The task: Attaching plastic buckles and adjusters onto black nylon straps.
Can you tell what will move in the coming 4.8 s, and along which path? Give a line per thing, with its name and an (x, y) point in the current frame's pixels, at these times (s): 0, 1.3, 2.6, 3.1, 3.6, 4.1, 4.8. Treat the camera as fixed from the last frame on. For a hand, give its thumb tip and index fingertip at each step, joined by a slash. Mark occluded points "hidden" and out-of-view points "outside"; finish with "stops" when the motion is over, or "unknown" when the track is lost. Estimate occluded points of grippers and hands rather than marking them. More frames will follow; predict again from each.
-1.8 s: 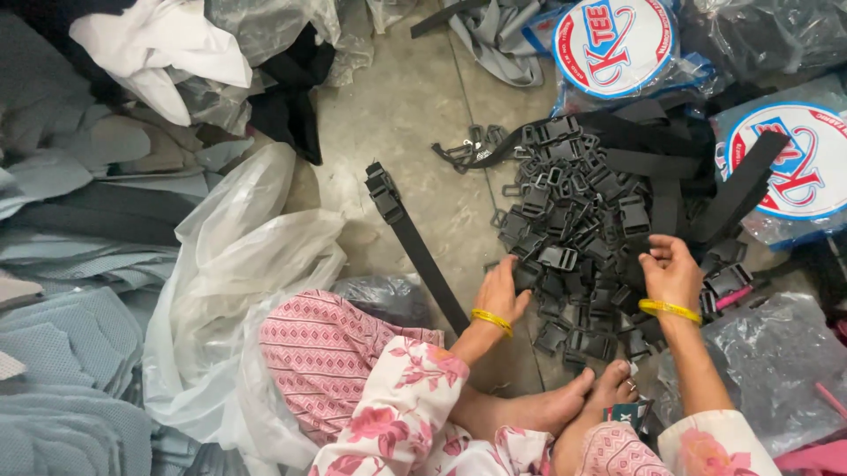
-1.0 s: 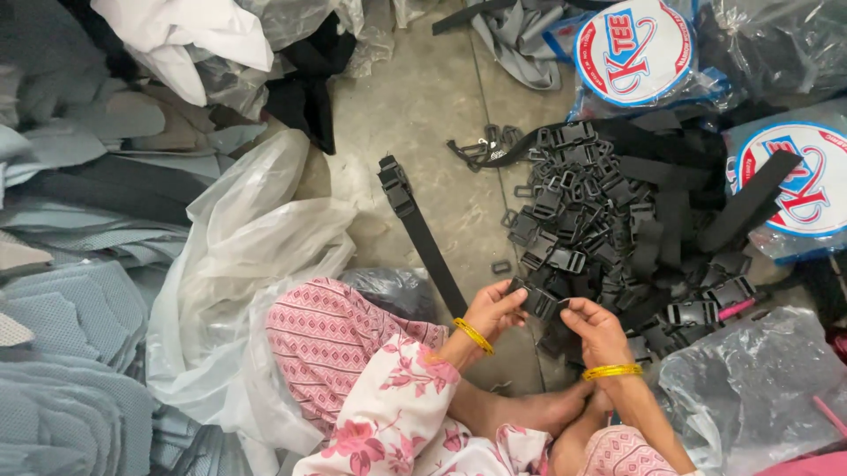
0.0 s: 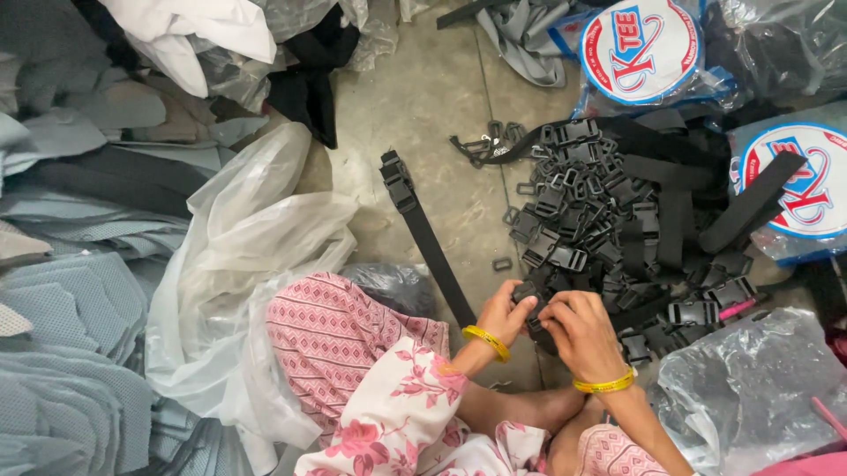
black plastic buckle: (531, 300) (546, 295) (564, 313) (424, 204) (366, 177) stops
black nylon strap: (544, 336) (559, 330) (542, 290) (468, 279) (422, 235) stops
black plastic buckle: hidden hidden hidden hidden (542, 248) (540, 255) (560, 284)
black nylon strap: hidden hidden hidden hidden hidden (625, 284) (569, 312)
left hand: (534, 297)/(527, 287) (546, 292)/(542, 283) (521, 281)/(522, 267) (407, 185)/(410, 177) (490, 223)/(483, 209) (537, 257)/(535, 236) (546, 269)/(549, 263)
right hand: (547, 322)/(546, 312) (567, 315)/(584, 310) (541, 318)/(558, 296) (506, 336)/(506, 303) (625, 237)/(648, 219) (629, 277)/(626, 272) (583, 302)/(580, 292)

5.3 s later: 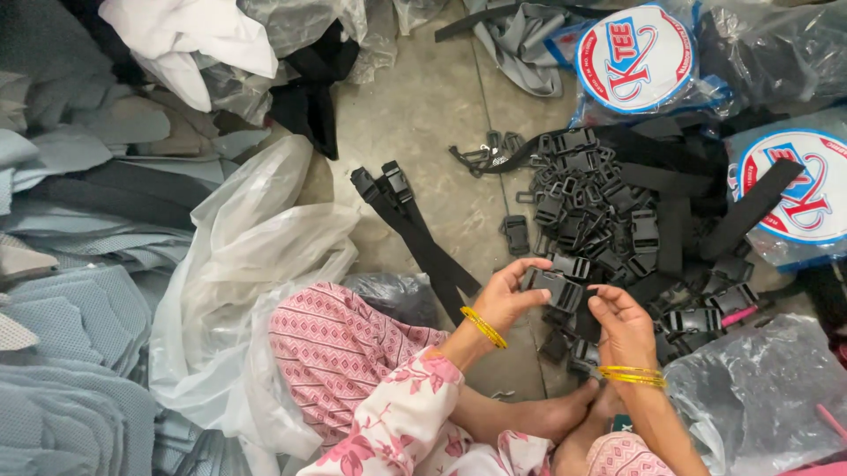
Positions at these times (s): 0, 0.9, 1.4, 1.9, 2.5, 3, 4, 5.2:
black plastic buckle: (553, 288) (545, 294) (545, 284) (552, 287) (549, 287) (557, 301) (473, 238) (359, 190)
black nylon strap: (588, 317) (572, 330) (561, 330) (559, 317) (567, 316) (564, 323) (508, 287) (421, 247)
left hand: (546, 293)/(547, 263) (546, 294)/(541, 270) (554, 299)/(549, 266) (560, 305)/(561, 279) (555, 295)/(545, 273) (551, 312)/(556, 288) (446, 222)/(446, 216) (526, 261)/(520, 227)
right hand: (596, 302)/(597, 289) (578, 314)/(579, 300) (561, 326)/(556, 317) (584, 312)/(583, 298) (582, 306)/(601, 305) (574, 306)/(590, 311) (517, 321)/(531, 288) (646, 263)/(667, 250)

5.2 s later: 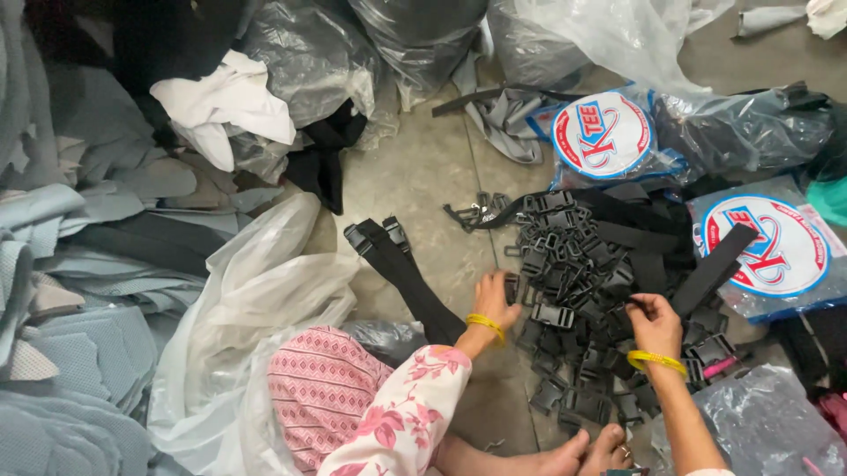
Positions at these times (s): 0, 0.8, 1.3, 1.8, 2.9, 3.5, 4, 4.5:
black plastic buckle: (511, 287) (541, 317) (555, 340) (549, 327) (550, 331) (561, 344) (551, 358) (552, 358)
black nylon strap: (619, 321) (588, 351) (579, 381) (566, 367) (561, 364) (569, 365) (551, 345) (530, 333)
left hand: (515, 304)/(508, 273) (541, 331)/(539, 300) (550, 344)/(553, 317) (544, 332)/(538, 313) (554, 347)/(551, 320) (554, 358)/(556, 334) (545, 350)/(544, 335) (510, 321)/(504, 314)
right hand: (628, 306)/(645, 294) (597, 332)/(593, 325) (579, 351)/(571, 345) (569, 355)/(570, 340) (560, 362)/(563, 350) (576, 352)/(592, 353) (566, 358)/(581, 356) (538, 364)/(563, 342)

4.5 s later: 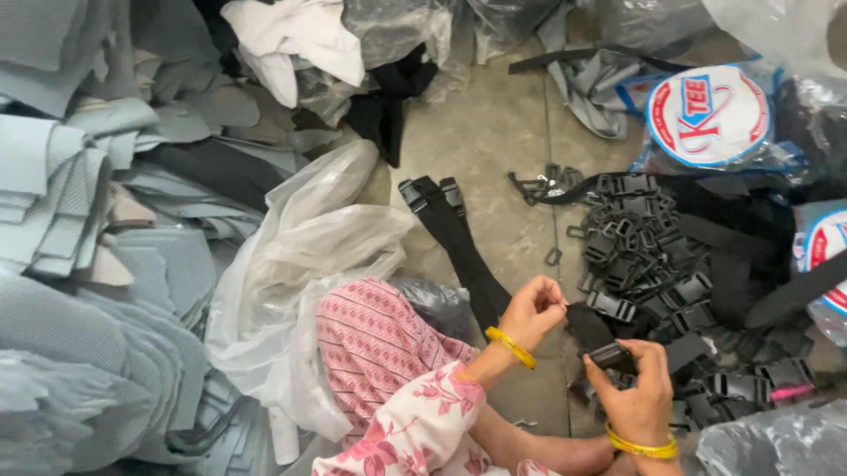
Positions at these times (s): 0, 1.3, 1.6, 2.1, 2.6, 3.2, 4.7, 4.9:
black plastic buckle: (609, 357) (442, 196) stops
black nylon strap: (588, 327) (480, 259) stops
black plastic buckle: hidden (586, 320) (581, 321) (566, 314) (601, 333) (606, 345) (591, 345) (590, 343)
black nylon strap: (801, 291) (819, 292) (712, 318) (690, 338) (659, 362) (623, 384) (601, 372) (607, 370)
left hand: (564, 309)/(559, 301) (578, 329)/(580, 307) (566, 336)/(576, 299) (550, 330)/(554, 304) (573, 316)/(588, 316) (595, 339)/(602, 303) (602, 359)/(593, 320) (598, 353)/(589, 322)
right hand: (589, 359)/(621, 343) (710, 302)/(734, 297) (708, 333)/(716, 330) (692, 340)/(701, 341) (675, 351)/(676, 345) (629, 355)/(624, 345) (607, 366)/(610, 361) (614, 362)/(624, 360)

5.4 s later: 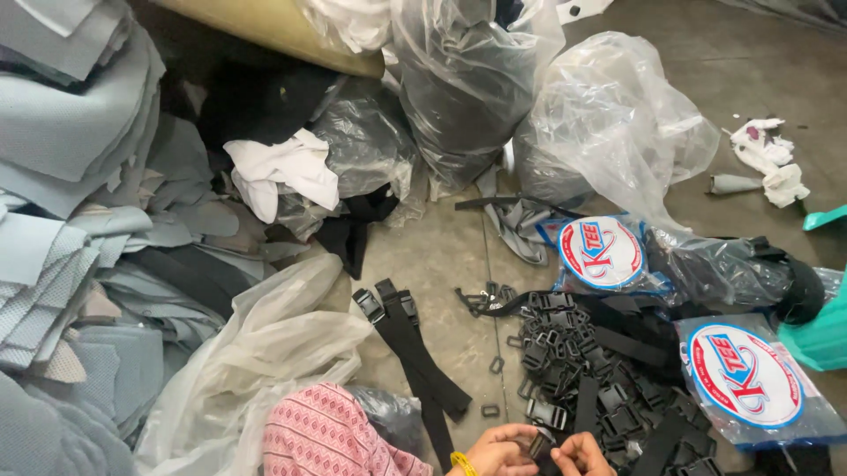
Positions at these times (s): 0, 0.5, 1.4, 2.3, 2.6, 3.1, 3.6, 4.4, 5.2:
black plastic buckle: (540, 447) (540, 449) (428, 325) (384, 295) stops
black nylon strap: (548, 461) (534, 441) (463, 393) (420, 346) stops
black plastic buckle: (547, 414) (547, 414) (547, 414) (542, 395) (535, 393) (532, 399) (538, 423) stops
black nylon strap: (659, 444) (659, 444) (659, 444) (625, 457) (691, 432) (662, 433) (581, 460) (570, 455) (552, 470)
left hand: (523, 453)/(531, 430) (525, 442)/(522, 412) (402, 302)/(406, 292) (538, 414)/(542, 390) (531, 404)/(533, 378) (525, 412)/(532, 389) (537, 424)/(538, 411) (538, 421)/(533, 411) (547, 453)/(544, 430)
right hand: (554, 445)/(567, 449) (525, 461)/(541, 419) (483, 445)/(490, 410) (648, 409)/(671, 403) (699, 413)/(708, 413) (677, 425)/(679, 416) (585, 427)/(582, 419) (570, 428)/(569, 403) (557, 466)/(552, 455)

